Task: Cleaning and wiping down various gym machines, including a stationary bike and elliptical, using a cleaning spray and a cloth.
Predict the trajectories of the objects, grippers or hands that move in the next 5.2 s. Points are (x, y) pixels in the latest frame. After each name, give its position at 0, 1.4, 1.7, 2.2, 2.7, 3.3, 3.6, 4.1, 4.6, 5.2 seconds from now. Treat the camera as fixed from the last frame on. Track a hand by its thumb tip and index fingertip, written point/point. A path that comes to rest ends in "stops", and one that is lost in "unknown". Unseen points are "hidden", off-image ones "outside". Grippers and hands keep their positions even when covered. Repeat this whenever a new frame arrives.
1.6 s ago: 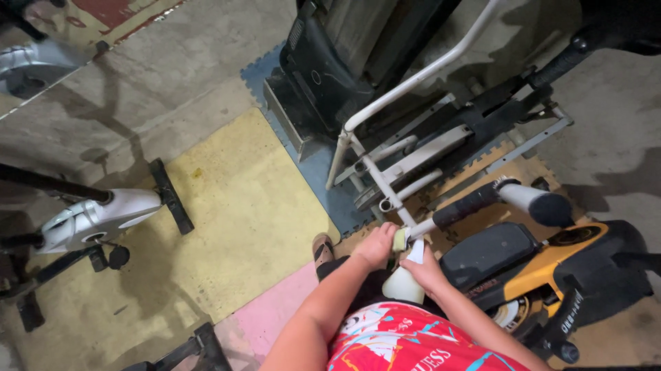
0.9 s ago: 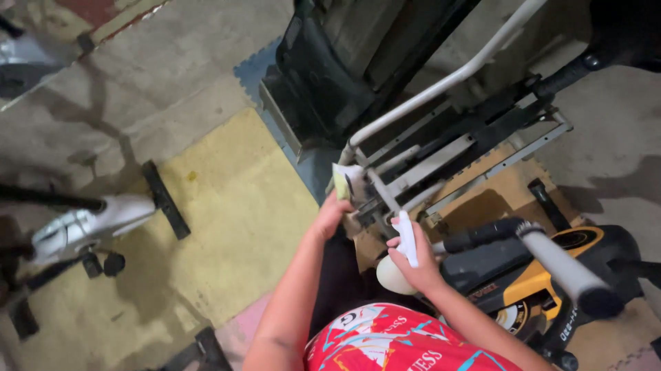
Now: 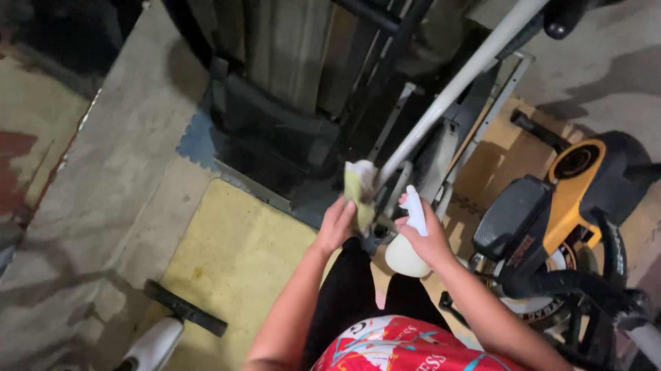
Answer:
white spray bottle: (410, 241) (414, 193) (417, 175) (374, 234) (374, 251) (435, 159) (463, 126) (521, 72) (485, 96) (415, 173)
green and white cleaning cloth: (359, 191) (434, 110) (441, 104) (385, 171) (372, 190) (449, 93) (473, 59) outside (518, 37) (446, 89)
left hand: (355, 203)/(361, 192) (430, 133)/(416, 103) (436, 122)/(423, 104) (382, 191)/(373, 166) (370, 203)/(363, 180) (449, 106)/(437, 78) (485, 76)/(470, 40) outside (532, 4)/outside (452, 104)/(435, 83)
right hand: (401, 225)/(405, 195) (414, 176)/(434, 153) (416, 163)/(436, 135) (368, 226)/(385, 198) (366, 232)/(375, 207) (435, 144)/(456, 119) (463, 112)/(488, 80) (522, 54)/outside (490, 80)/(538, 39) (414, 158)/(434, 127)

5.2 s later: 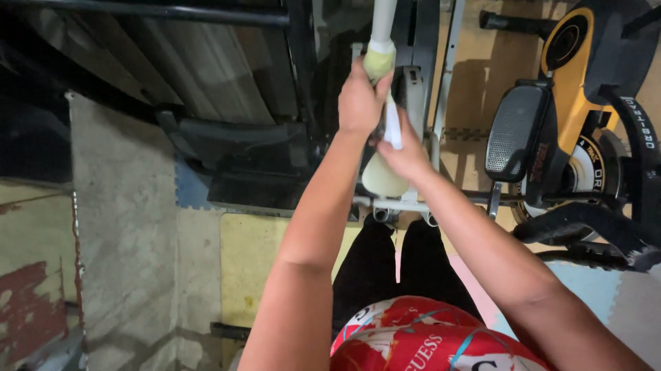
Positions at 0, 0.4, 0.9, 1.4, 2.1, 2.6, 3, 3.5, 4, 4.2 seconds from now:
white spray bottle: (387, 158) (385, 219) (391, 245) (443, 248) (464, 259) (455, 247) (459, 245) (452, 231) (439, 237) (432, 243)
green and white cleaning cloth: (379, 61) (358, 141) (344, 197) (400, 198) (427, 187) (422, 176) (424, 180) (426, 137) (424, 158) (423, 180)
left hand: (391, 74)/(365, 59) (369, 155)/(351, 143) (353, 207)/(343, 195) (400, 213)/(388, 190) (416, 194)/(416, 170) (416, 188)/(416, 164) (421, 195)/(415, 171) (423, 148)/(425, 135) (425, 176)/(433, 155) (417, 194)/(421, 178)
right hand: (380, 144)/(386, 103) (368, 208)/(371, 170) (378, 249)/(368, 218) (431, 245)/(430, 212) (454, 257)/(439, 225) (445, 232)/(436, 203) (449, 237)/(439, 203) (446, 219)/(443, 186) (431, 223)/(439, 197) (426, 231)/(432, 206)

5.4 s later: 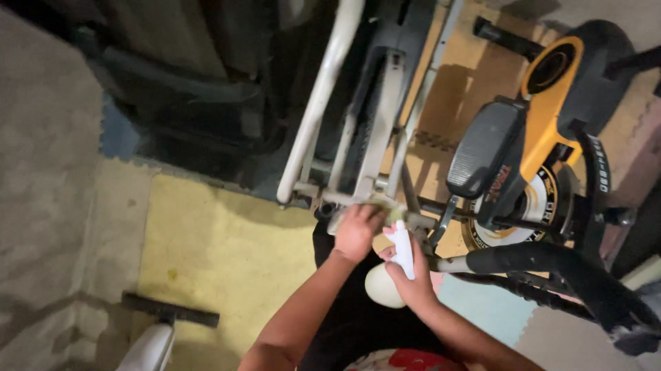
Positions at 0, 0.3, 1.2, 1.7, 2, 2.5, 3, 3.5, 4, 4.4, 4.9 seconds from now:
white spray bottle: (393, 271) (385, 275) (358, 257) (382, 282) (402, 294) (418, 308) (424, 309) (410, 316) (400, 322) (381, 347) (372, 366)
green and white cleaning cloth: (384, 212) (344, 197) (352, 150) (368, 211) (388, 215) (440, 222) (424, 214) (323, 190) (328, 232) (358, 296) (344, 343)
left hand: (375, 224)/(386, 207) (338, 206)/(343, 192) (344, 167)/(349, 149) (367, 234)/(365, 205) (387, 238)/(384, 211) (427, 227)/(434, 217) (417, 229)/(417, 214) (336, 206)/(327, 188) (328, 233)/(317, 225) (361, 303)/(346, 280) (332, 355)/(335, 315)
right hand: (391, 264)/(395, 227) (381, 269)/(379, 232) (347, 245)/(352, 214) (372, 269)/(379, 235) (391, 286)/(396, 247) (413, 303)/(415, 265) (419, 305)/(417, 266) (404, 311)/(398, 271) (392, 316)/(381, 278) (385, 337)/(370, 292) (355, 355)/(339, 320)

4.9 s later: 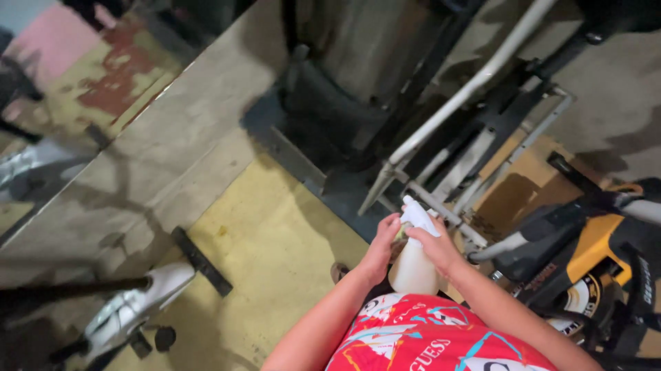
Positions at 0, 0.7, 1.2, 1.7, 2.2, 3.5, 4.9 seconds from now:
white spray bottle: (415, 253) (333, 279) (312, 287) (347, 228) (363, 205) (359, 209) (366, 215)
green and white cleaning cloth: (400, 231) (339, 241) (338, 252) (401, 111) (403, 153) (390, 156) (389, 166)
left hand: (394, 223)/(397, 216) (345, 289)/(319, 235) (317, 278)/(296, 244) (354, 221)/(336, 195) (372, 210)/(359, 178) (369, 210)/(358, 181) (371, 222)/(363, 189)
right hand: (409, 232)/(404, 212) (339, 255)/(332, 214) (340, 243)/(333, 244) (410, 127)/(404, 120) (386, 174)/(372, 171) (396, 174)/(383, 176) (385, 184)/(383, 178)

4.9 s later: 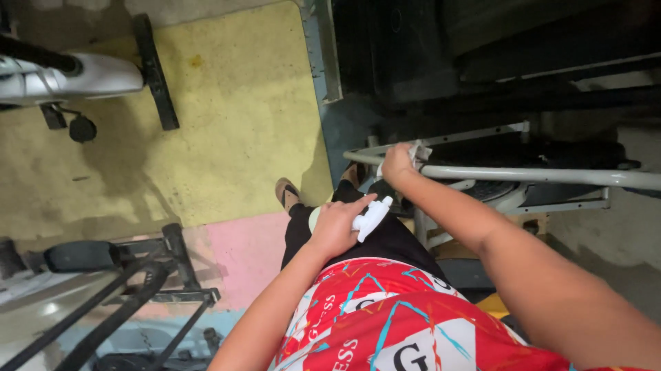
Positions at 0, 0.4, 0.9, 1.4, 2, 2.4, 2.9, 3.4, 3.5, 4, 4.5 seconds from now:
white spray bottle: (356, 222) (365, 218) (376, 215) (403, 206) (499, 188) (540, 176) (486, 146) (438, 38) (422, 11) outside outside
green and white cleaning cloth: (413, 156) (427, 166) (481, 172) (456, 169) (606, 166) outside outside outside (615, 169) (446, 138) (643, 127)
left hand: (355, 230)/(375, 194) (363, 229)/(385, 194) (374, 224)/(400, 193) (396, 218)/(433, 190) (488, 198)/(537, 174) (527, 185)/(583, 162) (482, 171)/(529, 134) (428, 67)/(485, 34) (421, 41)/(475, 3) (416, 4)/outside (477, 26)/(544, 7)
right hand: (394, 170)/(397, 160) (413, 184)/(408, 176) (479, 198)/(456, 167) (442, 190)/(438, 161) (578, 162)/(648, 169) outside outside outside (624, 170)/(643, 171) (467, 159)/(473, 130) outside

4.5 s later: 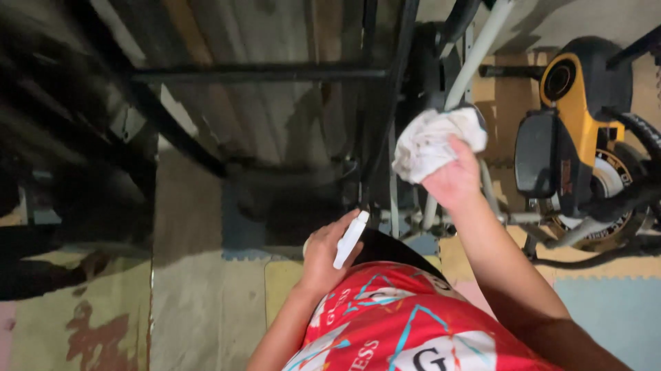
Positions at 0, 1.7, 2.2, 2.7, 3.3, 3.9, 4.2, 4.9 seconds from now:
white spray bottle: (344, 244) (225, 152) (89, 189) (1, 150) outside outside outside outside
green and white cleaning cloth: (436, 142) outside outside outside outside outside outside outside
left hand: (360, 245)/(357, 211) (245, 123)/(213, 74) (108, 161)/(90, 119) outside outside outside outside outside
right hand: (460, 133)/(426, 118) outside outside outside outside outside outside outside

